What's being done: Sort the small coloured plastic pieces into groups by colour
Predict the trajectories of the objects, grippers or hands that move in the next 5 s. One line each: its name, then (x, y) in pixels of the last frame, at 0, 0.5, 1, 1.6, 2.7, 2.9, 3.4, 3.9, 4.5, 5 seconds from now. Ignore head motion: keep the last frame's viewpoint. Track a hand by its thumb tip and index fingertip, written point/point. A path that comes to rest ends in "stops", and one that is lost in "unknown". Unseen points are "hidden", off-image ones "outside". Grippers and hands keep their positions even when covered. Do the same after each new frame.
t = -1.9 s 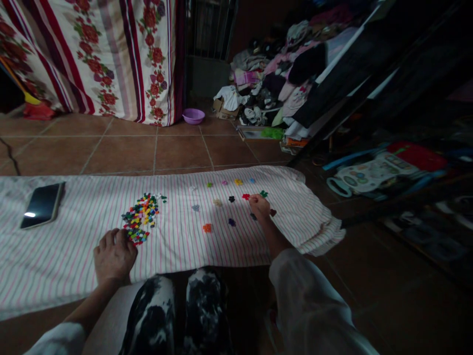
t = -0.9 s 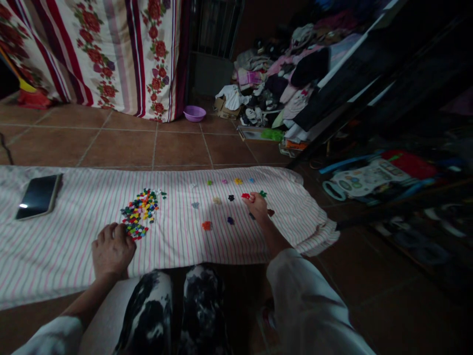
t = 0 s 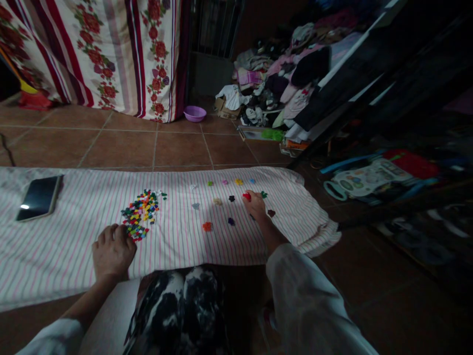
right hand: (245, 198)/(246, 192) (242, 196)/(237, 189) (160, 222)/(153, 220) (143, 224)/(136, 220) (136, 222)/(134, 223) (139, 221)/(134, 224) (140, 220)/(136, 220) (158, 216)/(156, 214) (157, 219)/(155, 217) (159, 220)/(157, 218)

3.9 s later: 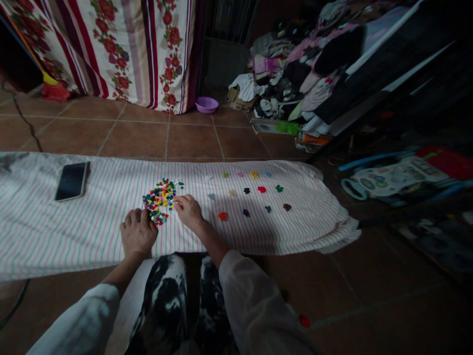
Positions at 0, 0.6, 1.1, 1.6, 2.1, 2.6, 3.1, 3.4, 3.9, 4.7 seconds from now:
small yellow plastic piece: hidden hidden (175, 205) (175, 203) (174, 203) (200, 186) (258, 176) (258, 176) hidden hidden
right hand: (176, 204)/(173, 202) (175, 207)/(173, 205) (177, 208)/(174, 206) (178, 209)/(174, 204) (174, 206)/(173, 203) (203, 189)/(199, 186) (261, 178)/(258, 174) (260, 178)/(256, 175) unknown

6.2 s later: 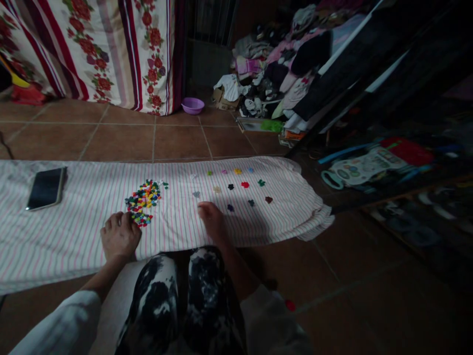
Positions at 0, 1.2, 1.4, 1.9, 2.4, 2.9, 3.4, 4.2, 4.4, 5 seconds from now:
small dark grey-green plastic piece: (199, 205) (255, 203) (253, 204) hidden hidden hidden hidden hidden hidden hidden
small dark grey-green plastic piece: hidden hidden hidden hidden hidden hidden hidden (149, 204) (149, 203) (162, 210)
right hand: (201, 209)/(198, 207) (258, 208)/(256, 203) (260, 206)/(257, 202) (170, 220)/(163, 220) (149, 226)/(142, 226) (154, 207)/(150, 206) (150, 206)/(145, 205) (150, 207)/(149, 206) (151, 206)/(150, 203) (164, 211)/(162, 211)

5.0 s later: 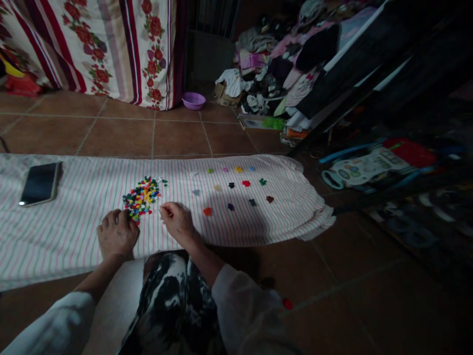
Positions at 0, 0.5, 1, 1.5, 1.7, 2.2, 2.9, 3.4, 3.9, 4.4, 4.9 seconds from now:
small dark grey-green plastic piece: (161, 208) (242, 206) (257, 201) (257, 201) (255, 200) hidden hidden hidden hidden hidden hidden
small red plastic piece: (150, 212) (150, 212) (150, 212) (150, 212) (150, 212) (150, 212) (150, 212) (149, 212) (153, 211) (161, 213) (175, 205)
right hand: (163, 209)/(161, 209) (245, 203)/(247, 203) (262, 205)/(259, 201) (261, 206)/(257, 199) (260, 206)/(256, 198) (263, 204)/(261, 199) (163, 213)/(159, 211) (149, 215)/(149, 209) (153, 213)/(153, 212) (164, 216)/(158, 212) (176, 208)/(174, 203)

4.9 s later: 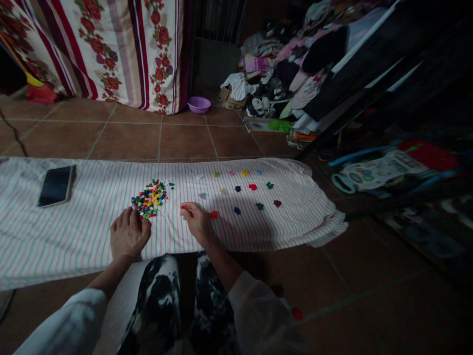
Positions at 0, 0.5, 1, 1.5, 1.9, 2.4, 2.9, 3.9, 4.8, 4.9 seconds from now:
small red plastic piece: (182, 208) (227, 193) (256, 187) (255, 186) (254, 187) (254, 186) (255, 187) hidden hidden hidden
right hand: (183, 211)/(181, 206) (230, 196)/(228, 193) (259, 189)/(257, 187) (259, 184)/(256, 182) (257, 185)/(254, 184) (257, 187)/(252, 182) (253, 190)/(249, 183) (241, 175)/(237, 172) (172, 188)/(163, 181) (171, 189)/(163, 182)

